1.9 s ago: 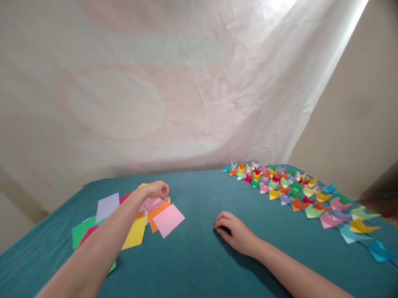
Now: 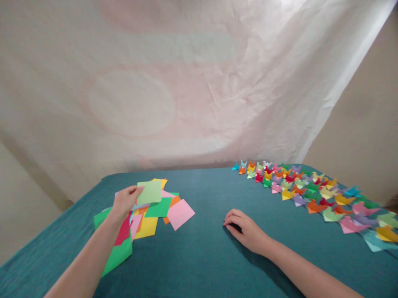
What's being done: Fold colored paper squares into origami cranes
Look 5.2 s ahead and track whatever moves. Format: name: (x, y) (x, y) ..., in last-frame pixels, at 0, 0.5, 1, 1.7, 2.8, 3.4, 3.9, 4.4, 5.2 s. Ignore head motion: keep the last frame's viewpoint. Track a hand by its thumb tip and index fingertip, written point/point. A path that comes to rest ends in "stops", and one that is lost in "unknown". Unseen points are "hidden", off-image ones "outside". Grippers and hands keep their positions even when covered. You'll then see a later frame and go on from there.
light green paper square: (149, 192) (139, 195) (131, 203) (124, 207) stops
left hand: (144, 187)/(143, 195) (139, 187)/(136, 197) (125, 192)/(120, 191) unknown

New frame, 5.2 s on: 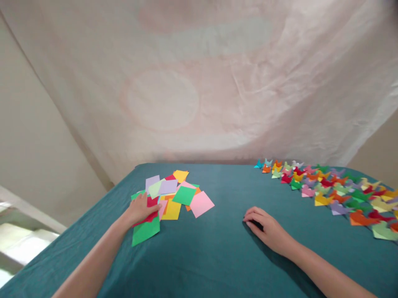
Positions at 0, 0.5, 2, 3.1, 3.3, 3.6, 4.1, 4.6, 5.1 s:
red paper square: hidden hidden (137, 209) (155, 209) (155, 210) (155, 210) (156, 208) (212, 223) (237, 212)
blue paper square: hidden hidden hidden hidden hidden hidden (145, 215) (140, 206) (140, 206)
right hand: (250, 223)/(245, 225) (250, 223)/(245, 225) (249, 223)/(245, 226) (249, 223)/(244, 225) (249, 223)/(244, 225) (249, 223)/(244, 225) (249, 223)/(244, 225) (250, 228)/(241, 216) (252, 224)/(243, 221)

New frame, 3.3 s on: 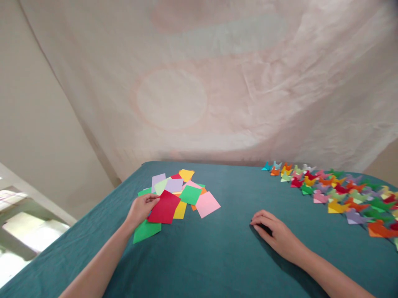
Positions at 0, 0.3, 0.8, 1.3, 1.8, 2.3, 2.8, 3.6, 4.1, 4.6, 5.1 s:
red paper square: (164, 207) (164, 207) (166, 205) (226, 225) (245, 220) (247, 213) (248, 215) (251, 208) (249, 211) stops
blue paper square: hidden hidden (151, 212) (147, 203) stops
left hand: (161, 199)/(161, 199) (160, 199)/(160, 200) (161, 195)/(159, 195) (219, 207)/(219, 206) (240, 204)/(240, 199) (236, 197)/(240, 199) (241, 204)/(240, 210) (238, 206)/(243, 209) (240, 210)/(244, 211) (244, 215)/(245, 217) (241, 212)/(244, 208)
right hand: (257, 226)/(252, 228) (257, 226)/(252, 228) (257, 226)/(252, 228) (258, 231)/(249, 218) (260, 227)/(251, 224) (258, 218)/(255, 223) (258, 208)/(262, 221) (265, 217)/(258, 214) (260, 219)/(253, 218) (259, 216)/(258, 221) (256, 211)/(258, 219)

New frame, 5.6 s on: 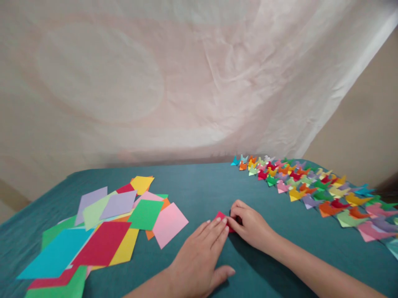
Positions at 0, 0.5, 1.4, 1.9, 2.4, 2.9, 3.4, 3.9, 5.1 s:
right hand: (229, 218)/(234, 226) (231, 220)/(231, 219) (238, 234)/(223, 225) (240, 235)/(223, 225) (239, 234)/(223, 225) (240, 234)/(224, 225) (239, 234)/(225, 227) (239, 233)/(225, 226) (234, 247)/(222, 235)

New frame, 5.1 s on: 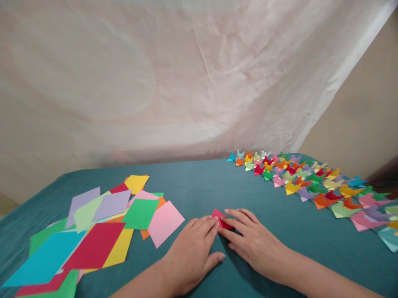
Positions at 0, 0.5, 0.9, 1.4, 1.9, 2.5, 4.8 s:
left hand: (225, 259)/(224, 227) (226, 262)/(224, 228) (226, 262)/(225, 227) (224, 261)/(224, 227) (223, 261)/(228, 232) (222, 256)/(214, 233) unknown
right hand: (231, 243)/(218, 231) (237, 236)/(229, 231) (244, 239)/(240, 234) (245, 231)/(226, 225) (240, 235)/(223, 227) (236, 236)/(225, 230) (222, 232)/(217, 205)

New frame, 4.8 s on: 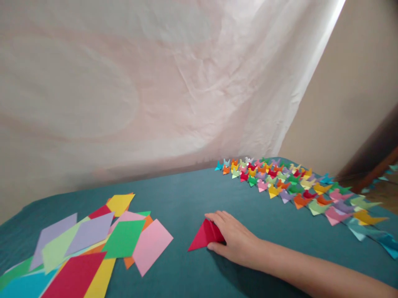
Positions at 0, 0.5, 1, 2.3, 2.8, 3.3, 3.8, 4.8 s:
red paper square: (206, 236) (208, 234) (208, 230) (209, 239) (206, 228) (206, 228) (210, 235) (207, 228)
right hand: (213, 247)/(206, 218) (217, 242)/(207, 221) (218, 238)/(206, 230) (220, 236)/(212, 235) (219, 236)/(217, 240) (215, 223)/(221, 232) (218, 240)/(210, 240) (215, 226)/(222, 234)

